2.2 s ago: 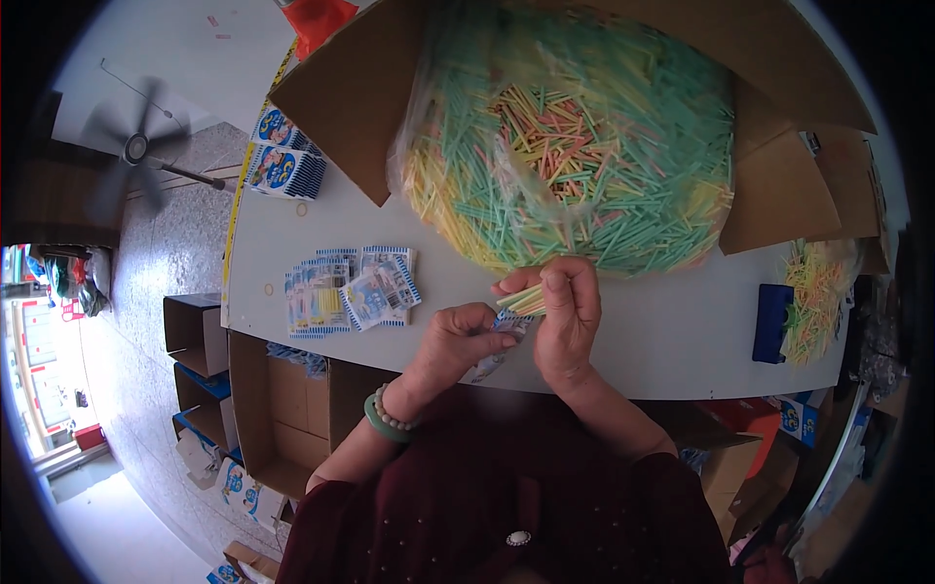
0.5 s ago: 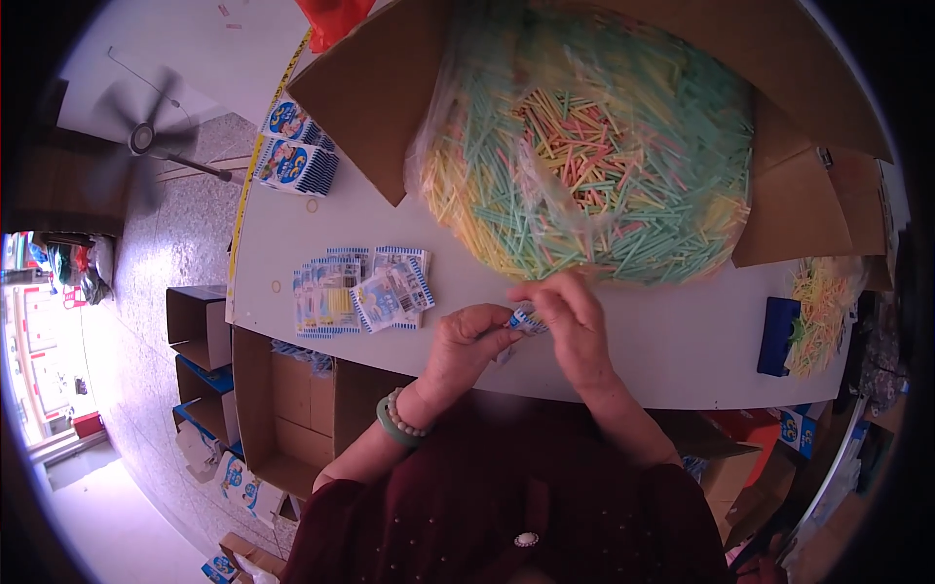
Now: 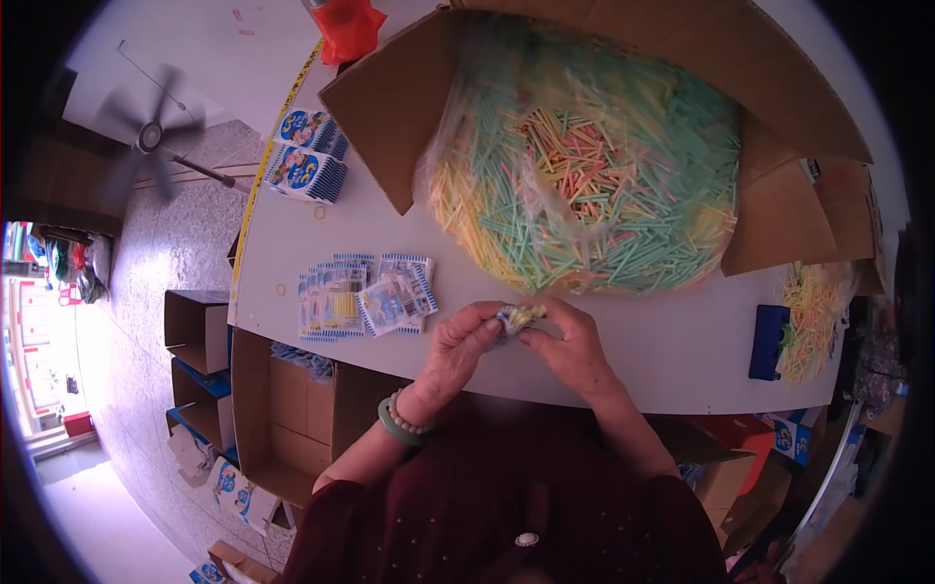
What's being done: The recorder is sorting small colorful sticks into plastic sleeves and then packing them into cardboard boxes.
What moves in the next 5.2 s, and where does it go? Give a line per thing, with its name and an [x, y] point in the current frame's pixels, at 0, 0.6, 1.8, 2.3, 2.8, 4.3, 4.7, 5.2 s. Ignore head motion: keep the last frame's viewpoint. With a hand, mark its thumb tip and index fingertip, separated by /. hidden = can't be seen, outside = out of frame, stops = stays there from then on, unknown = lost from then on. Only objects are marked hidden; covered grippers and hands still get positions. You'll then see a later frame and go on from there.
blue-edged plastic sleeve: [514, 323] [525, 324] [313, 303] [330, 309] stops
blue-edged plastic sleeve: [396, 301] [396, 301] [396, 301] [430, 309] [482, 303] [421, 301] [417, 305] [472, 319]
bunch of colorful sticks: [524, 315] [517, 333] hidden hidden hidden hidden hidden hidden
bunch of colorful sticks: hidden hidden hidden hidden [543, 135] [635, 129] [526, 326] [520, 330]
left hand: [498, 328]/[509, 315] [517, 350]/[511, 337] [355, 292]/[340, 276] [440, 321]/[428, 308] [480, 300]/[488, 287] [399, 273]/[392, 271] [394, 279]/[406, 280] [471, 323]/[479, 309]
right hand: [522, 336]/[525, 302] [535, 335]/[543, 322] [445, 300]/[448, 281] [468, 302]/[465, 298] [556, 139]/[560, 125] [626, 118]/[615, 115] [512, 319]/[512, 316] [514, 326]/[512, 319]

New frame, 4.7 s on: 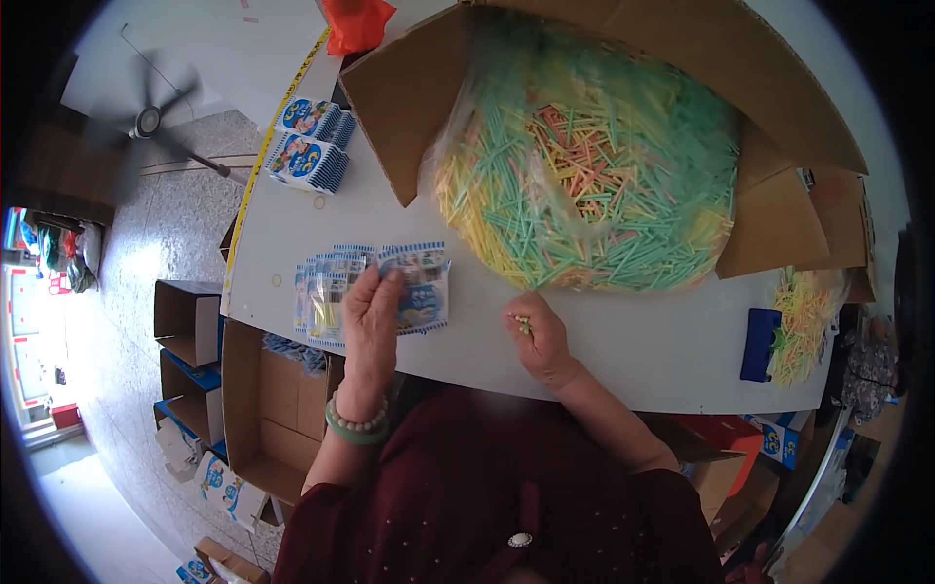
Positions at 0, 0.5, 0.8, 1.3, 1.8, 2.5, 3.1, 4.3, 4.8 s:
blue-edged plastic sleeve: [416, 301] [472, 316] [523, 344] [483, 327] [474, 334] [504, 359] [482, 347] [510, 358] [508, 349]
bunch of colorful sticks: [523, 324] [517, 328] [516, 332] [513, 339] [511, 346] [542, 302] hidden [550, 327] [524, 327]
left hand: [394, 274]/[406, 275] [470, 320]/[478, 306] [512, 343]/[523, 337] [481, 318]/[489, 311] [487, 331]/[485, 327] [531, 359]/[500, 359] [498, 351]/[487, 348] [532, 355]/[528, 344] [522, 351]/[525, 332]
right hand: [510, 317]/[510, 313] [510, 324]/[509, 317] [499, 335]/[505, 322] [513, 326]/[512, 319] [508, 346]/[506, 334] [542, 287]/[545, 279] [514, 352]/[517, 349] [545, 319]/[552, 307] [534, 317]/[525, 311]

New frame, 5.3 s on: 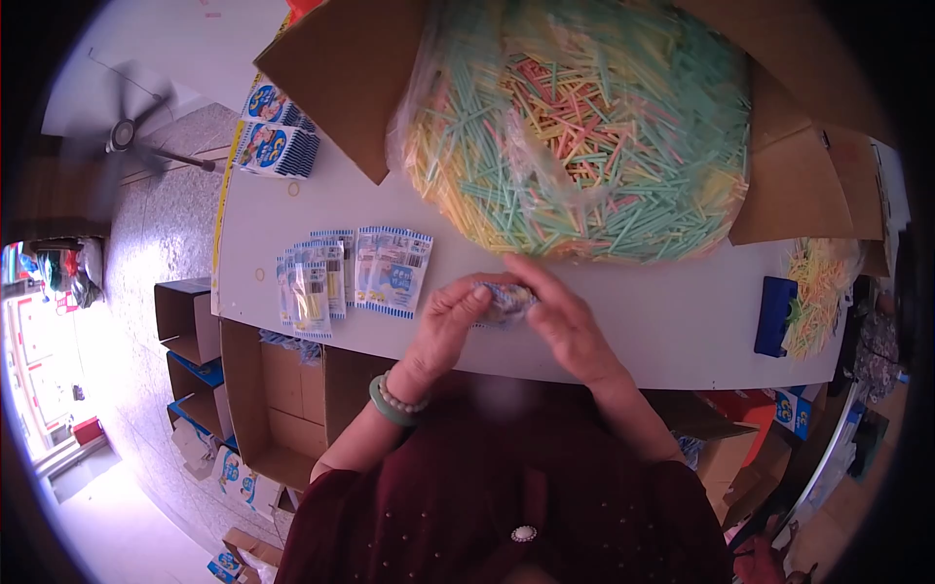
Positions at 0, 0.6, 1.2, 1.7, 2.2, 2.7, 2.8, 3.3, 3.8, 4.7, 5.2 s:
blue-edged plastic sleeve: [504, 302] [493, 302] [310, 270] stops
blue-edged plastic sleeve: [396, 272] [396, 272] [396, 272] [414, 277] [449, 279] [536, 285] [536, 285] [536, 285] [536, 285] [536, 285] [458, 290]
bunch of colorful sticks: hidden hidden hidden hidden hidden hidden hidden hidden [578, 89] [573, 92] [664, 77]
left hand: [492, 295]/[513, 288] [499, 317]/[505, 303] [323, 245]/[294, 224] [410, 272]/[392, 243] [404, 266]/[391, 241] [519, 284]/[524, 280] [536, 269]/[542, 262] [528, 252]/[537, 244] [521, 252]/[530, 242] [499, 273]/[505, 264] [485, 282]/[489, 269]
right hand: [526, 310]/[516, 276] [509, 318]/[509, 309] [426, 265]/[442, 233] [442, 261]/[435, 245] [489, 257]/[491, 249] [580, 148]/[572, 105] [587, 144]/[576, 103] [570, 136]/[562, 122] [584, 106]/[583, 79] [578, 101]/[578, 89] [620, 77]/[615, 78]

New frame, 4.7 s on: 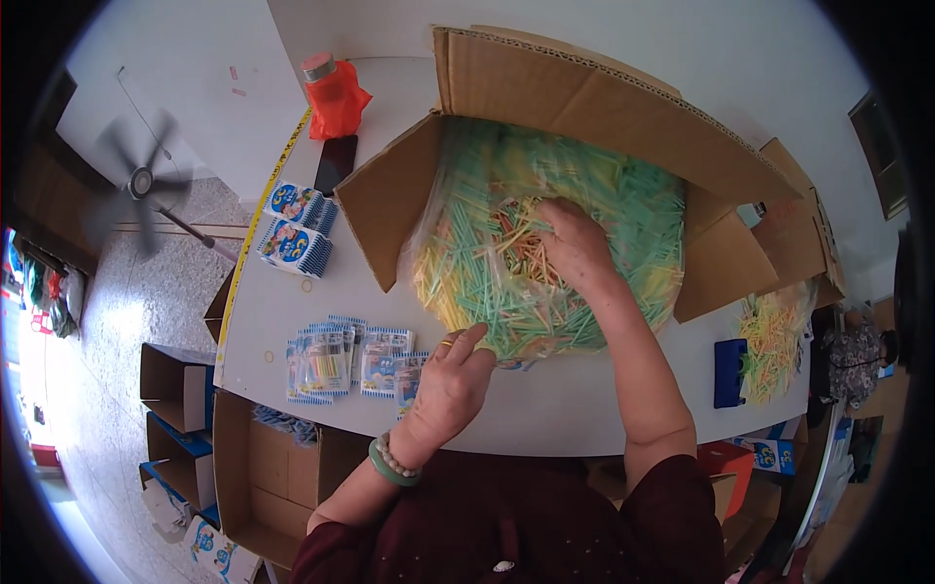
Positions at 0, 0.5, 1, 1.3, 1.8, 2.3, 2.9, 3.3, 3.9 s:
blue-edged plastic sleeve: [510, 364] [473, 364] [532, 408] [517, 393] [473, 367] [479, 382] [479, 375] [496, 394] [498, 395]
bunch of colorful sticks: [538, 219] [603, 207] [563, 289] [541, 330] [509, 384] [514, 377] [520, 366] [526, 356] [505, 374]
left hand: [482, 367]/[488, 359] [472, 373]/[475, 362] [493, 404]/[500, 393] [477, 396]/[476, 388] [463, 377]/[470, 365] [471, 390]/[471, 386] [473, 394]/[465, 401] [495, 404]/[489, 405] [499, 404]/[496, 404]
right hand: [542, 226]/[542, 216] [571, 212]/[569, 212] [461, 397]/[459, 377] [470, 392]/[470, 373] [505, 373]/[504, 372] [486, 385]/[487, 374] [495, 383]/[493, 378] [554, 324]/[540, 329] [516, 351]/[508, 359]

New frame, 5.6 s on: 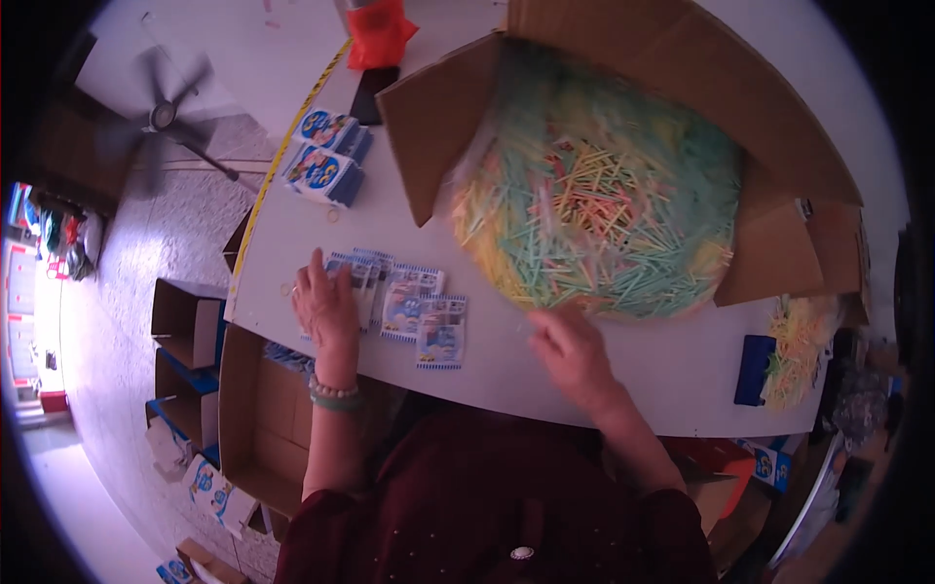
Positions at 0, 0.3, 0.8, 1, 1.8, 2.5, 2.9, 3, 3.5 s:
bunch of colorful sticks: hidden hidden hidden [558, 164] [638, 145] [653, 194] [550, 343] [546, 346] [538, 356]
left hand: [345, 270]/[326, 256] [432, 298]/[430, 278] [523, 336]/[537, 320] [517, 338]/[530, 323] [513, 326]/[521, 309] [517, 304]/[511, 269] [542, 352]/[542, 303] [539, 362]/[549, 319] [522, 358]/[535, 334]
right hand: [541, 336]/[540, 326] [576, 201]/[585, 181] [556, 196]/[575, 172] [567, 192]/[583, 174] [626, 155]/[631, 143] [642, 186]/[648, 179] [534, 343]/[540, 326] [520, 355]/[525, 338] [519, 356]/[524, 337]

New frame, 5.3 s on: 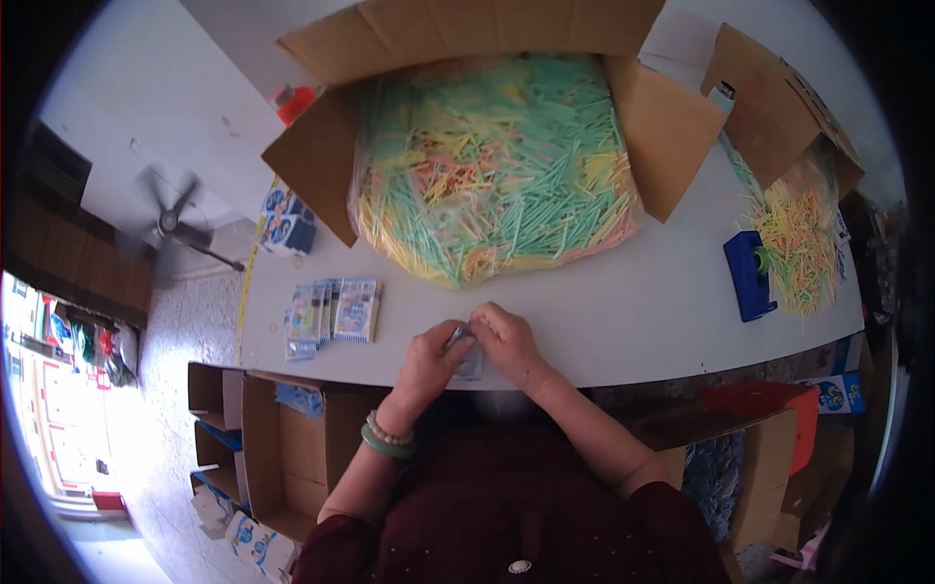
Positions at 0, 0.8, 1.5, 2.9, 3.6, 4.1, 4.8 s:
blue-edged plastic sleeve: [466, 355] [448, 370] [466, 377] [461, 326] [468, 332] [447, 342] [309, 322]
bunch of colorful sticks: hidden [502, 331] [467, 342] [478, 300] [476, 337] hidden hidden
left hand: [466, 342]/[465, 333] [448, 353]/[443, 355] [474, 366]/[462, 366] [461, 309]/[475, 301] [467, 351]/[468, 331] [447, 339]/[457, 327] [359, 314]/[346, 308]
right hand: [473, 325]/[476, 320] [504, 299]/[497, 307] [471, 324]/[469, 325] [492, 307]/[491, 276] [490, 326]/[498, 323] [478, 336]/[481, 334] [502, 311]/[511, 306]

